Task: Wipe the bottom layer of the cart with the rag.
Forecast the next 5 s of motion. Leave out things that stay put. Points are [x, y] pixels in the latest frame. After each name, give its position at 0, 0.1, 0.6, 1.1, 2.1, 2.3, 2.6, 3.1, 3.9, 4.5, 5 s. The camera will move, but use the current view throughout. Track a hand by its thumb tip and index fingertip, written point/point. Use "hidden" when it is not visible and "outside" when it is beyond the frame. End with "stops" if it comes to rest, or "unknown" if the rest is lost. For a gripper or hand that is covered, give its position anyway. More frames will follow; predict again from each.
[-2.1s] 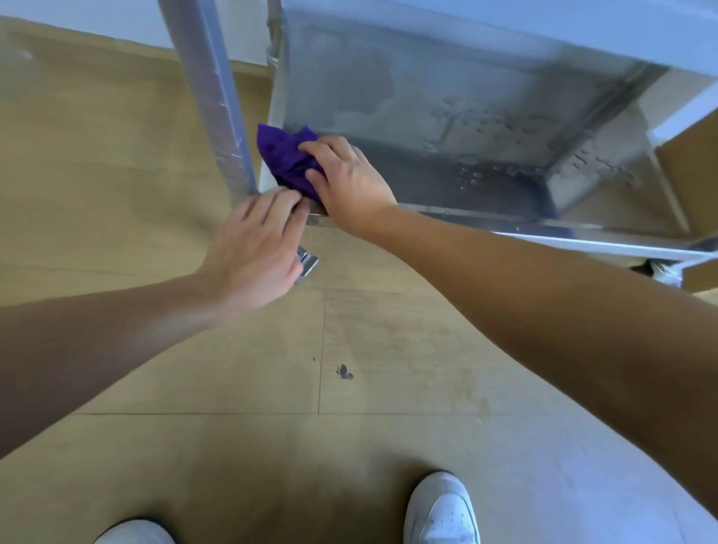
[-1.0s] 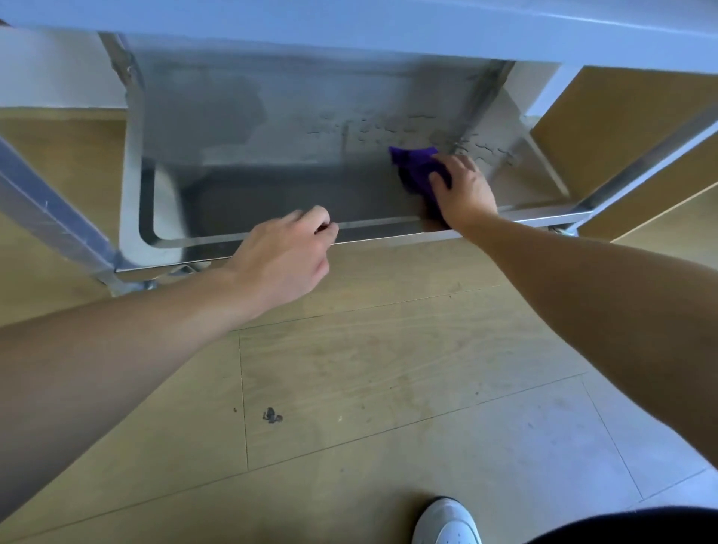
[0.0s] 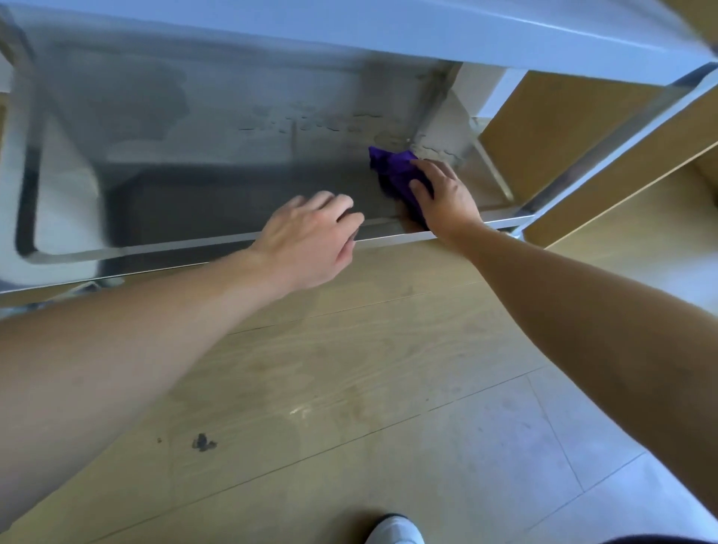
purple rag: [398, 172] [414, 174] [480, 166] [446, 160] [358, 133] [435, 142] [407, 126] [248, 134] [223, 163] [362, 133] [235, 140]
left hand: [352, 232]/[357, 214] [374, 225]/[381, 204] [379, 226]/[394, 211] [349, 211]/[355, 212] [354, 213]/[360, 212] [352, 212]/[359, 212] [278, 199]/[288, 197] [187, 211]/[200, 207] [172, 210]/[187, 198] [173, 215]/[186, 210] [178, 213]/[190, 204]
right hand: [414, 181]/[415, 161] [431, 182]/[431, 162] [492, 171]/[497, 161] [461, 164]/[460, 147] [379, 141]/[374, 120] [450, 146]/[450, 130] [421, 129]/[425, 119] [266, 141]/[258, 120] [238, 173]/[234, 148] [373, 138]/[377, 123] [264, 146]/[253, 124]

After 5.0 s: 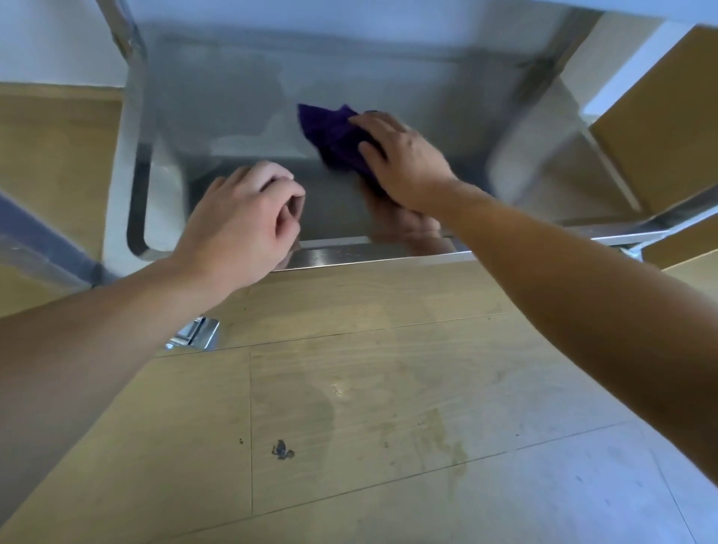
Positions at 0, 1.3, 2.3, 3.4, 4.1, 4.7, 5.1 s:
purple rag: [337, 135] [395, 97] [339, 106] [159, 99] [161, 57] [206, 57] [312, 57]
left hand: [282, 211]/[292, 202] [294, 220]/[299, 215] [249, 239]/[261, 232] [197, 216]/[192, 203] [207, 215]/[206, 196] [284, 186]/[270, 152] [348, 183]/[335, 171]
right hand: [367, 142]/[355, 119] [410, 103]/[412, 85] [350, 112]/[353, 93] [177, 112]/[163, 80] [172, 62]/[169, 33] [226, 59]/[220, 29] [329, 58]/[324, 39]

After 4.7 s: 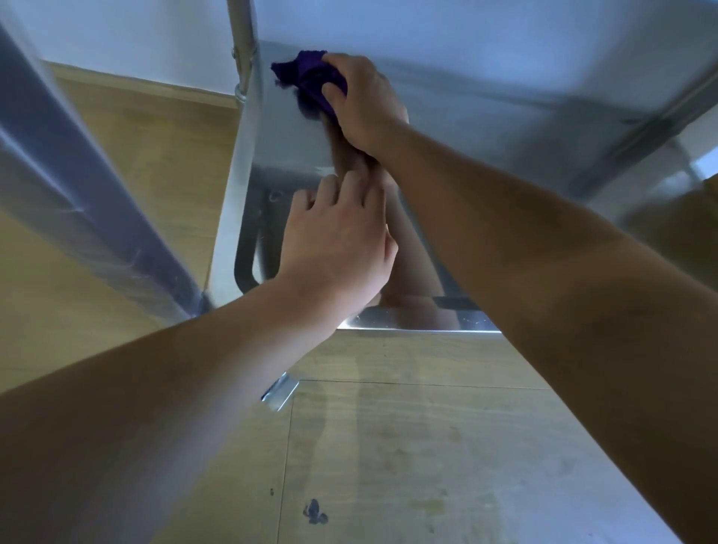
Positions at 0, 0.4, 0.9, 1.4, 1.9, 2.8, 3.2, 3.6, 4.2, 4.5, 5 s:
purple rag: [313, 75] [416, 87] [553, 115] [645, 141] [620, 133] outside [685, 288] [555, 276] [332, 232] [470, 180] [445, 167]
left hand: [380, 223]/[369, 183] [451, 230]/[432, 212] [575, 251]/[557, 235] [614, 274]/[595, 266] [614, 278]/[595, 270] [615, 281]/[610, 275] [553, 276]/[551, 271] [425, 260]/[430, 251] [295, 273]/[302, 263] [316, 290]/[318, 288] [388, 259]/[383, 255]
right hand: [333, 79]/[332, 49] [435, 90]/[431, 70] [570, 122]/[569, 105] [666, 149]/[665, 129] [639, 139]/[643, 116] outside [707, 309]/[716, 282] [563, 304]/[570, 269] [339, 262]/[337, 225] [489, 198]/[496, 175] [467, 185]/[466, 153]

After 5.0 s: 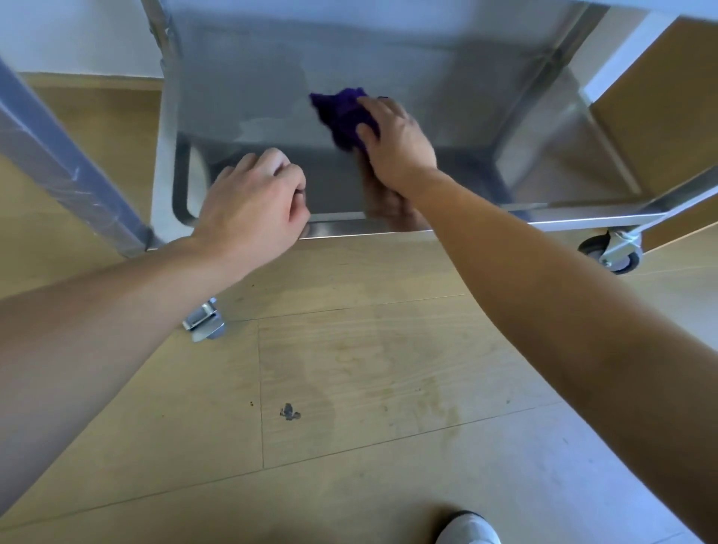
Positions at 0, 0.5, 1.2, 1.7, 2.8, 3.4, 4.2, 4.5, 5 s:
purple rag: [344, 113] [560, 142] [431, 103] [441, 109] [143, 98] [147, 153] [292, 177] [304, 178] [311, 189]
left hand: [296, 192]/[295, 191] [397, 186]/[396, 186] [406, 192]/[401, 187] [386, 200]/[386, 196] [230, 229]/[239, 202] [241, 230]/[250, 207] [291, 211]/[263, 160] [275, 182]/[273, 168] [284, 158]/[263, 171]
right hand: [364, 126]/[360, 99] [573, 152]/[579, 132] [452, 118]/[450, 93] [447, 122]/[449, 97] [158, 104]/[140, 78] [171, 160]/[140, 140] [305, 208]/[284, 154] [306, 211]/[306, 160] [319, 208]/[305, 165]

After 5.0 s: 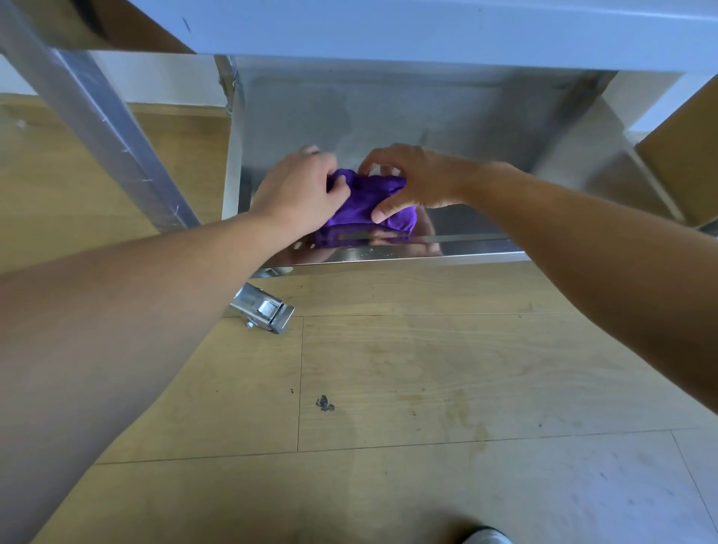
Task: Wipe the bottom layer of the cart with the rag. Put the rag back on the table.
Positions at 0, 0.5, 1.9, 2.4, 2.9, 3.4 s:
purple rag: [365, 201] [341, 196] hidden hidden hidden hidden
left hand: [346, 174]/[327, 184] [317, 164]/[313, 172] unknown
right hand: [370, 218]/[361, 181] [342, 216]/[325, 166] unknown

